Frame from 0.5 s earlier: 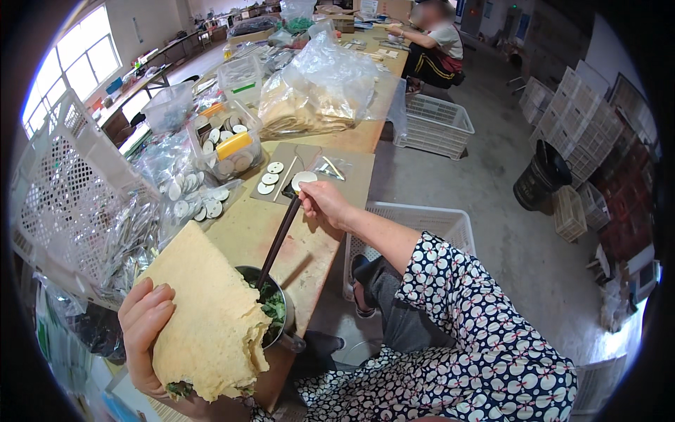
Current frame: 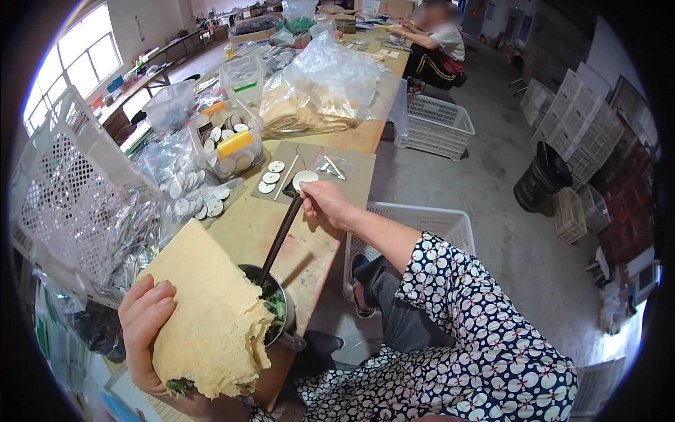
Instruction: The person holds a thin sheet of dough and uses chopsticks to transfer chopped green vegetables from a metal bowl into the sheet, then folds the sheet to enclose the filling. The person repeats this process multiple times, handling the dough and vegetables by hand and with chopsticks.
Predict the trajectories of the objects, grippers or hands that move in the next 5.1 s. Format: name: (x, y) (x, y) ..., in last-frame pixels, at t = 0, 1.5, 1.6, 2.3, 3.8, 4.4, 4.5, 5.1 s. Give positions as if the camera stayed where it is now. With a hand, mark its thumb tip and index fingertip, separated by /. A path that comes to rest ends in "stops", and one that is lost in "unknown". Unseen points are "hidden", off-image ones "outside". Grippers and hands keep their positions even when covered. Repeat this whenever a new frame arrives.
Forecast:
left hand: (220, 342)/(169, 301) (208, 345)/(166, 294) (209, 344)/(166, 294) (211, 346)/(167, 291) (216, 356)/(165, 293) (218, 356)/(164, 290) (219, 358)/(165, 291) (215, 350)/(166, 288)
right hand: (302, 182)/(304, 199) (301, 182)/(304, 197) (301, 183)/(304, 197) (306, 180)/(306, 198) (305, 179)/(306, 197) (302, 172)/(302, 191) (303, 169)/(302, 187) (318, 153)/(304, 154)

